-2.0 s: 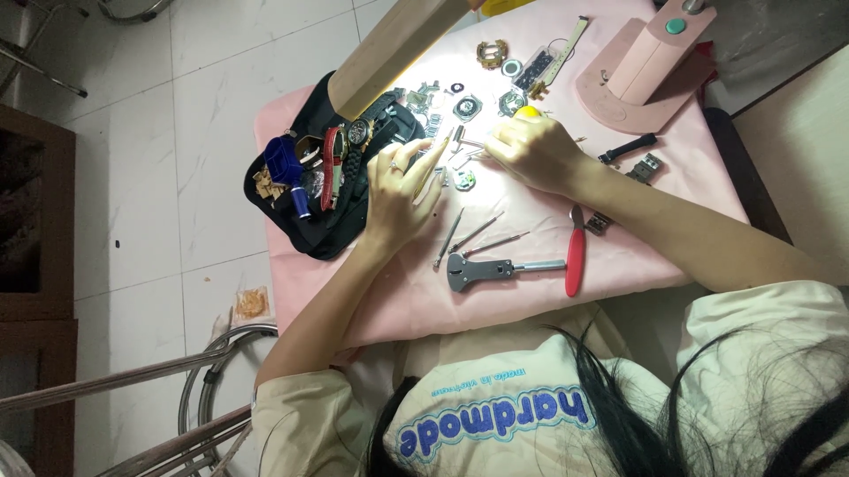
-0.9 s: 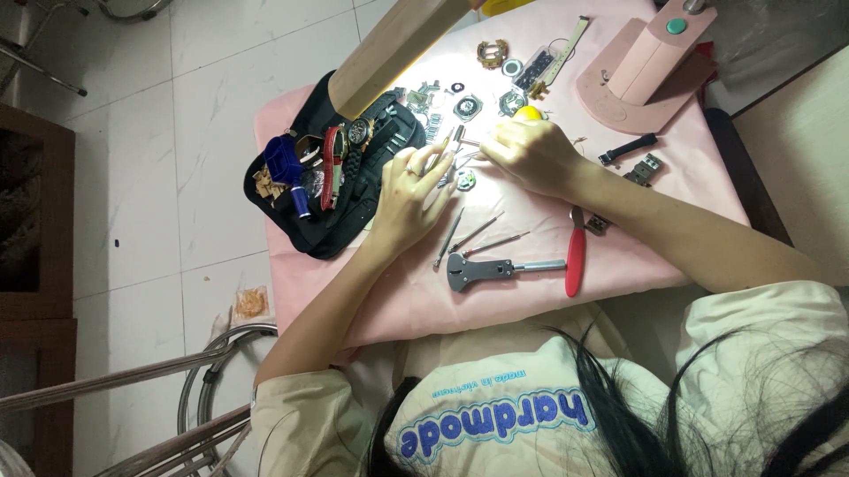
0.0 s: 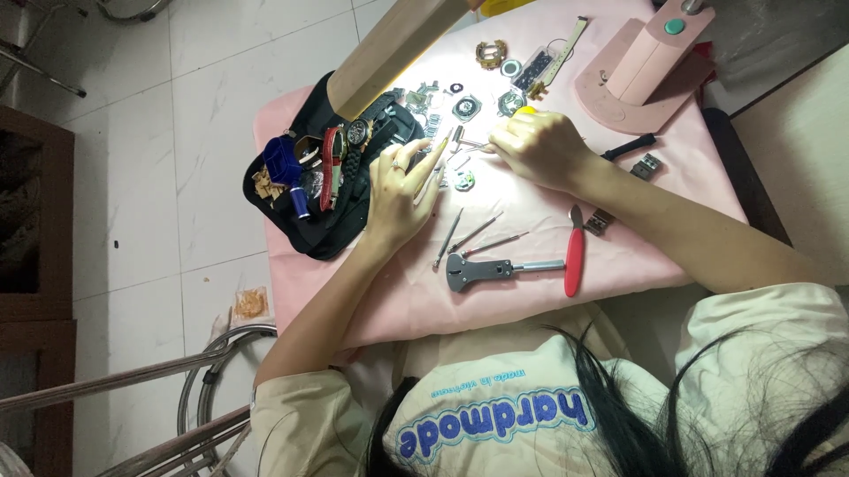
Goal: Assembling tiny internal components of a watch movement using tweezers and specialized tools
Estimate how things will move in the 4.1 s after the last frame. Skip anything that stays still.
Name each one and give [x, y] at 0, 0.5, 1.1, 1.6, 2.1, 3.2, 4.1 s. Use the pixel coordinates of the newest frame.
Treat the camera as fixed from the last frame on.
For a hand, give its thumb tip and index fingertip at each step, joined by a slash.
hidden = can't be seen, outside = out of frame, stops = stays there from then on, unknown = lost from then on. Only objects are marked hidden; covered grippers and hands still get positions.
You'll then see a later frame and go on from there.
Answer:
left hand: [438, 175]/[442, 150] [437, 175]/[443, 150] [437, 176]/[442, 154] [447, 183]/[451, 161] [450, 187]/[456, 164] [446, 181]/[453, 152] [444, 179]/[448, 150]
right hand: [490, 144]/[502, 143] [477, 156]/[491, 149] [476, 158]/[490, 152] [473, 156]/[489, 151] [473, 155]/[488, 149] [481, 148]/[487, 144] [488, 148]/[495, 148]

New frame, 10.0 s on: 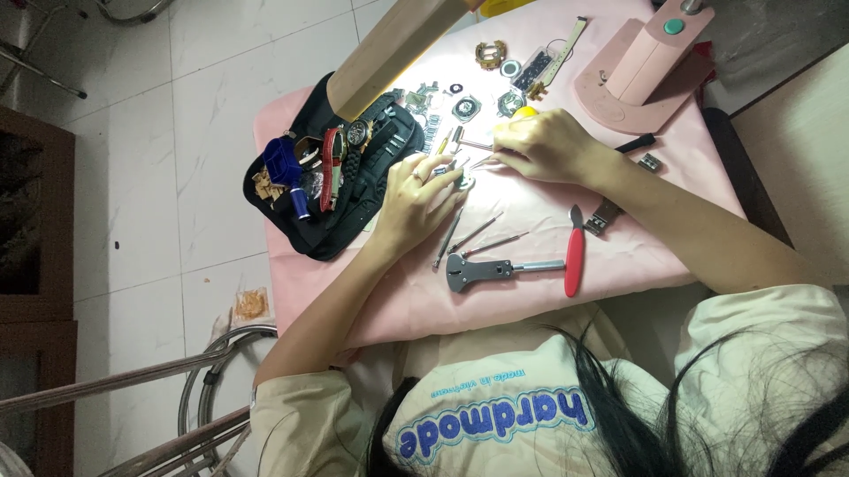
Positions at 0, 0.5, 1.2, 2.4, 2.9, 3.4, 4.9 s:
round green watch circuit board: [464, 180] [464, 180] [463, 181] [464, 175] [464, 174] [463, 174] [451, 199]
left hand: [460, 194]/[459, 174] [454, 195]/[462, 175] [449, 191]/[461, 172] [452, 193]/[460, 171] [453, 192]/[460, 170] [452, 192]/[460, 172] [446, 208]/[441, 198]

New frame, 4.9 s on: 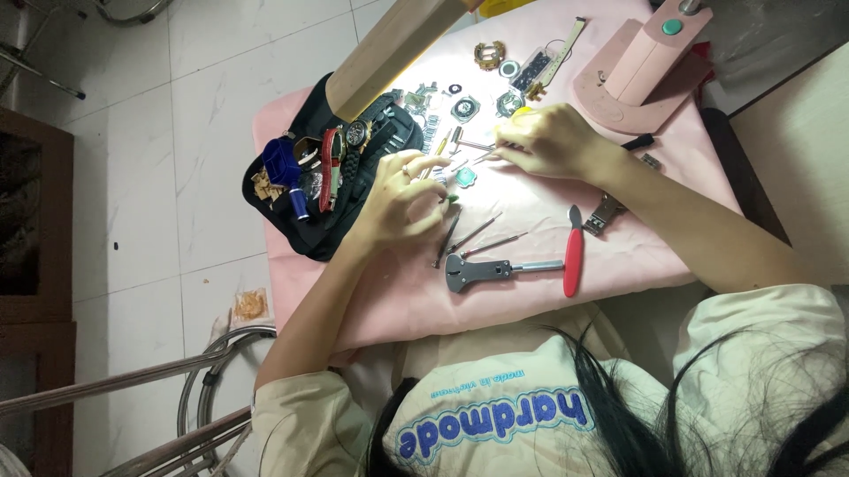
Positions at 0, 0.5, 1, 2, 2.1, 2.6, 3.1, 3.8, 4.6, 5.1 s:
metal tweezers: [488, 155] [486, 157] [482, 160] [461, 161] [464, 157] [474, 165] stops
left hand: [445, 208]/[440, 198] [441, 190]/[433, 193] [435, 187]/[423, 193] [427, 196]/[419, 200] [432, 191]/[425, 193] [434, 181]/[438, 174] [436, 188]/[442, 177] [445, 191]/[455, 177] stops
right hand: [498, 152]/[506, 145] [496, 156]/[505, 149] [491, 155]/[500, 151] [466, 166]/[472, 162] [472, 158]/[477, 152] [470, 166]/[478, 154] [474, 169]/[482, 163] [475, 163]/[485, 157] stops

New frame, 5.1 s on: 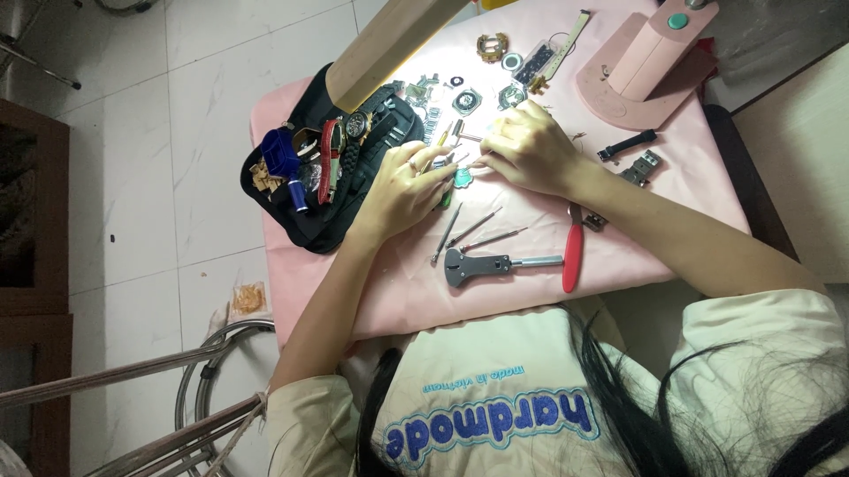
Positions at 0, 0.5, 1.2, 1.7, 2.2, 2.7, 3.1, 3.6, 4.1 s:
right hand: [476, 158]/[487, 149] [473, 162]/[483, 152] [477, 163]/[482, 153] [471, 155]/[483, 148] [470, 156]/[483, 148] [467, 159]/[479, 150] [468, 157]/[480, 148] [472, 156]/[484, 149] [470, 174]/[488, 166]

